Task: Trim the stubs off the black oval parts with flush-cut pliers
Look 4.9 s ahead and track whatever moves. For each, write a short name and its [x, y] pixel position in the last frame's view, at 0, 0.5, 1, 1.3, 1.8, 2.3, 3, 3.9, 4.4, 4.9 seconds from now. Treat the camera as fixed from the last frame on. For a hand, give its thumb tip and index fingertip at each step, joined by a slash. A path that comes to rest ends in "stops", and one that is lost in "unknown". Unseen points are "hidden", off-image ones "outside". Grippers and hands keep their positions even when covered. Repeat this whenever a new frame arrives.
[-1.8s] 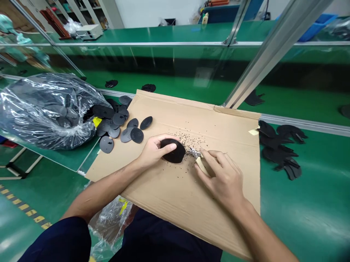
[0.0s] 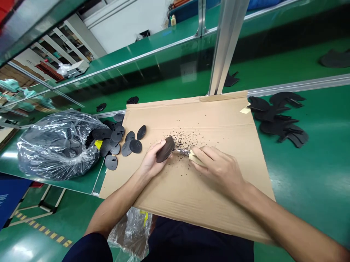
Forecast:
flush-cut pliers with cream handles: [189, 154] [194, 151] [186, 169] [188, 169] [191, 156] [189, 164] [186, 173] [193, 156] [192, 159] [189, 162]
stack of black oval parts: [166, 149] [174, 156] [185, 151] [183, 153] [171, 119] [161, 99] [149, 99] stops
stack of black oval parts: [231, 79] [231, 79] [231, 79] [231, 79] [231, 79] [231, 79] hidden [180, 146] [181, 146] [186, 149]
black oval plate: [141, 132] [141, 132] [141, 132] [141, 132] [141, 132] [141, 132] hidden hidden [153, 125] [171, 146]
left hand: [168, 140]/[167, 142] [172, 144]/[173, 141] [175, 151]/[173, 149] [167, 146]/[176, 145] [167, 117]/[169, 117] [162, 95]/[164, 96] [213, 84]/[211, 79] [151, 134]/[153, 131] [154, 124]/[149, 121] [173, 144]/[167, 142]
right hand: [194, 157]/[191, 151] [197, 152]/[196, 144] [188, 171]/[183, 157] [189, 167]/[189, 163] [195, 156]/[192, 149] [193, 169]/[192, 158] [193, 173]/[190, 167] [189, 164]/[185, 150] [192, 166]/[187, 153] [188, 171]/[184, 154]

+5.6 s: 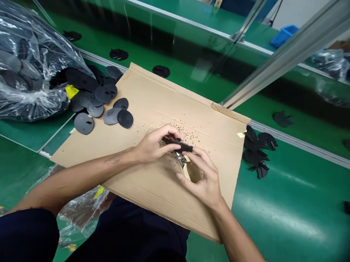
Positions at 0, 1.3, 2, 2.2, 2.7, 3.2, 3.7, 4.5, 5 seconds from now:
stack of black oval parts: [178, 146] [181, 153] [181, 152] [180, 150] [176, 149] [177, 151] [174, 152] [163, 151] [156, 155]
black oval plate: [174, 143] [179, 152] [177, 151] [176, 149] [174, 149] [175, 150] [171, 152] [164, 149] [159, 153]
left hand: [180, 145]/[180, 139] [178, 151]/[189, 147] [181, 153]/[196, 145] [181, 152]/[195, 144] [183, 154]/[193, 143] [180, 154]/[190, 147] [181, 156]/[190, 149] [173, 151]/[174, 149] [166, 158]/[167, 157]

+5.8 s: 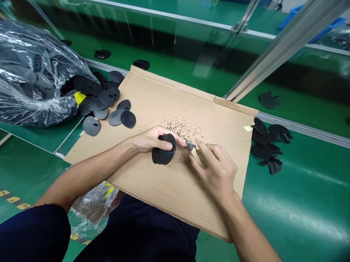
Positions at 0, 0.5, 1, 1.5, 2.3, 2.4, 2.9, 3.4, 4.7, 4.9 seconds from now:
flush-cut pliers with cream handles: [193, 148] [195, 146] [195, 145] [195, 146] [190, 150] [190, 149] [189, 152] [197, 145] [186, 156] [189, 153]
stack of black oval parts: [164, 149] [167, 135] [169, 145] [173, 141] [177, 138] [176, 138] [176, 139] [173, 154] [180, 140] [186, 95]
black oval plate: [166, 146] [170, 130] [172, 141] [174, 134] [175, 136] [175, 135] [174, 136] [175, 146] [184, 140] [191, 92]
left hand: [175, 148]/[182, 145] [176, 125]/[180, 121] [179, 137]/[187, 136] [178, 130]/[182, 125] [179, 133]/[182, 130] [178, 133]/[182, 130] [178, 131]/[181, 127] [180, 143]/[189, 136] [185, 135]/[182, 134] [189, 91]/[190, 92]
right hand: [192, 153]/[194, 141] [194, 151]/[197, 139] [193, 152]/[197, 139] [192, 152]/[198, 138] [190, 155]/[191, 141] [190, 154]/[191, 141] [190, 155]/[189, 143] [197, 149]/[200, 138] [191, 158]/[189, 151] [193, 157]/[195, 147]

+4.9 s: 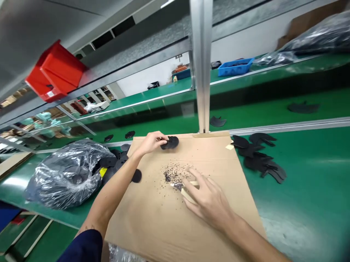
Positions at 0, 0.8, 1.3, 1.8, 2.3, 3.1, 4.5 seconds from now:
flush-cut pliers with cream handles: [182, 188] [180, 201] [180, 194] [179, 189] [178, 190] [179, 194] [176, 206]
stack of black oval parts: [170, 143] [157, 132] stops
stack of black oval parts: [218, 122] [218, 122] [190, 129] [178, 173] [176, 175] [177, 178] [173, 187]
black oval plate: [136, 175] [136, 175] [136, 175] [136, 175] [132, 174] [162, 168] [174, 185]
left hand: [166, 141]/[168, 141] [206, 126]/[207, 123] [189, 126]/[186, 123] [172, 169]/[170, 164] [130, 175]/[136, 166] [160, 169]/[157, 165] [172, 184]/[174, 174]
right hand: [187, 192]/[183, 181] [183, 206]/[180, 192] [182, 202]/[182, 183] [180, 200]/[176, 183] [178, 197]/[176, 185] [179, 202]/[178, 187] [177, 216]/[173, 199]

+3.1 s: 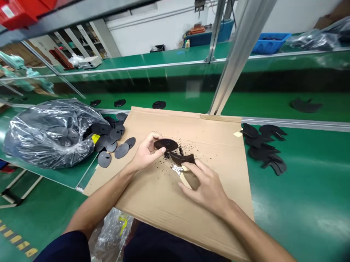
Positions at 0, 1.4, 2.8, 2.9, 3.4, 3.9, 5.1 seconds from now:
flush-cut pliers with cream handles: [181, 172] [176, 182] [175, 177] stops
stack of black oval parts: [182, 157] [170, 162] [163, 163] [163, 162] [163, 161] [164, 163] [158, 160]
black oval plate: [166, 145] [170, 160] [165, 164] [164, 162] [164, 161] [166, 163] [160, 160]
left hand: [166, 146]/[161, 141] [175, 162]/[178, 153] [172, 165]/[179, 160] [173, 165]/[179, 160] [175, 166]/[180, 154] [171, 165]/[178, 159] [173, 166]/[174, 158]
right hand: [180, 179]/[180, 166] [177, 191]/[174, 175] [177, 184]/[174, 169] [177, 184]/[174, 169] [178, 182]/[175, 167] [177, 183]/[174, 169] [177, 185]/[172, 165]

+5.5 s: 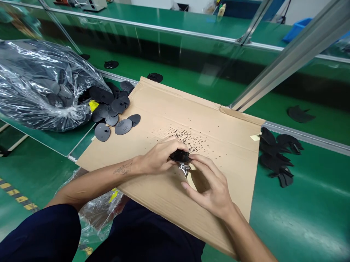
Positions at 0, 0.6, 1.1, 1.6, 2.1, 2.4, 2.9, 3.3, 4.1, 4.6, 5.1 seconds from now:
flush-cut pliers with cream handles: [186, 172] [185, 171] [189, 171] [200, 162] [202, 163] [208, 175] [203, 175] [206, 174] [207, 175] [206, 180] [202, 184]
stack of black oval parts: [180, 156] [181, 159] [179, 153] [181, 154] [179, 152] [183, 164] [180, 174] [179, 177] [179, 180] [176, 181] [168, 187]
black oval plate: [178, 155] [179, 158] [177, 150] [182, 158] [179, 155] [183, 166] [182, 176] [182, 180] [184, 182] [178, 184] [182, 194]
left hand: [182, 159]/[188, 154] [181, 157]/[193, 156] [186, 155]/[190, 146] [183, 159]/[185, 150] [187, 161]/[188, 153] [191, 172]/[195, 165] [188, 170]/[191, 170] [188, 174]/[190, 174] [189, 177]/[191, 173] [186, 178]/[188, 181] [184, 185]/[186, 189]
right hand: [184, 178]/[187, 159] [184, 179]/[185, 160] [187, 178]/[189, 159] [198, 168]/[199, 151] [198, 169]/[202, 156] [198, 173]/[199, 168] [192, 172]/[198, 171] [191, 172]/[198, 171] [192, 175]/[199, 174] [192, 178]/[195, 178] [190, 187]/[193, 188]

